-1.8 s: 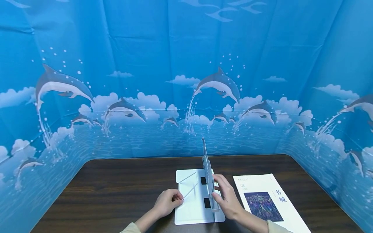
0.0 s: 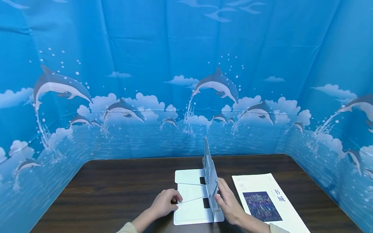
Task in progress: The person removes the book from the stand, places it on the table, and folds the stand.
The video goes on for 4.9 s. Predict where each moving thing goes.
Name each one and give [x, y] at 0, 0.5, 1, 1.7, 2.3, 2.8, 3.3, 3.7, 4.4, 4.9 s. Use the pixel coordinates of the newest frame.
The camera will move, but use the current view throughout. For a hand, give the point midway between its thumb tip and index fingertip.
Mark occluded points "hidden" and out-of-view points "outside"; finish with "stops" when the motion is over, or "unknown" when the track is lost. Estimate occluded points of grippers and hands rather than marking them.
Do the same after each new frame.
white folding book stand with space cartoon print: [205, 189] [203, 189] [200, 188] [192, 184] [189, 182] [187, 185] [185, 188] [186, 191] stops
left hand: [176, 205] [175, 207] [169, 199] [166, 185] [166, 186] [162, 191] [155, 199] [152, 206] [151, 212] [151, 212]
right hand: [208, 183] [205, 186] [199, 186] [187, 189] [180, 192] [177, 197] [184, 204] [186, 207] stops

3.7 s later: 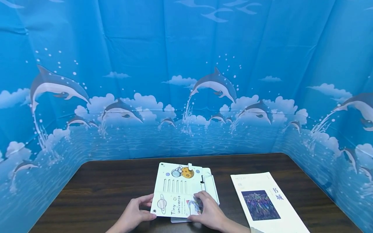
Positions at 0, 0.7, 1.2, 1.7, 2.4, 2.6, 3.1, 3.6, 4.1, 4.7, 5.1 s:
right hand: [185, 206] [187, 209] [187, 208] [203, 194] [207, 198] [207, 198] [205, 200] [203, 202] [200, 200] [183, 213] [184, 214]

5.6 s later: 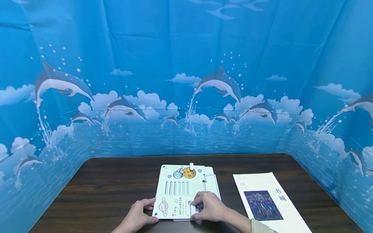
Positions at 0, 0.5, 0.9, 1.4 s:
right hand: [186, 213] [186, 211] [189, 182] unknown

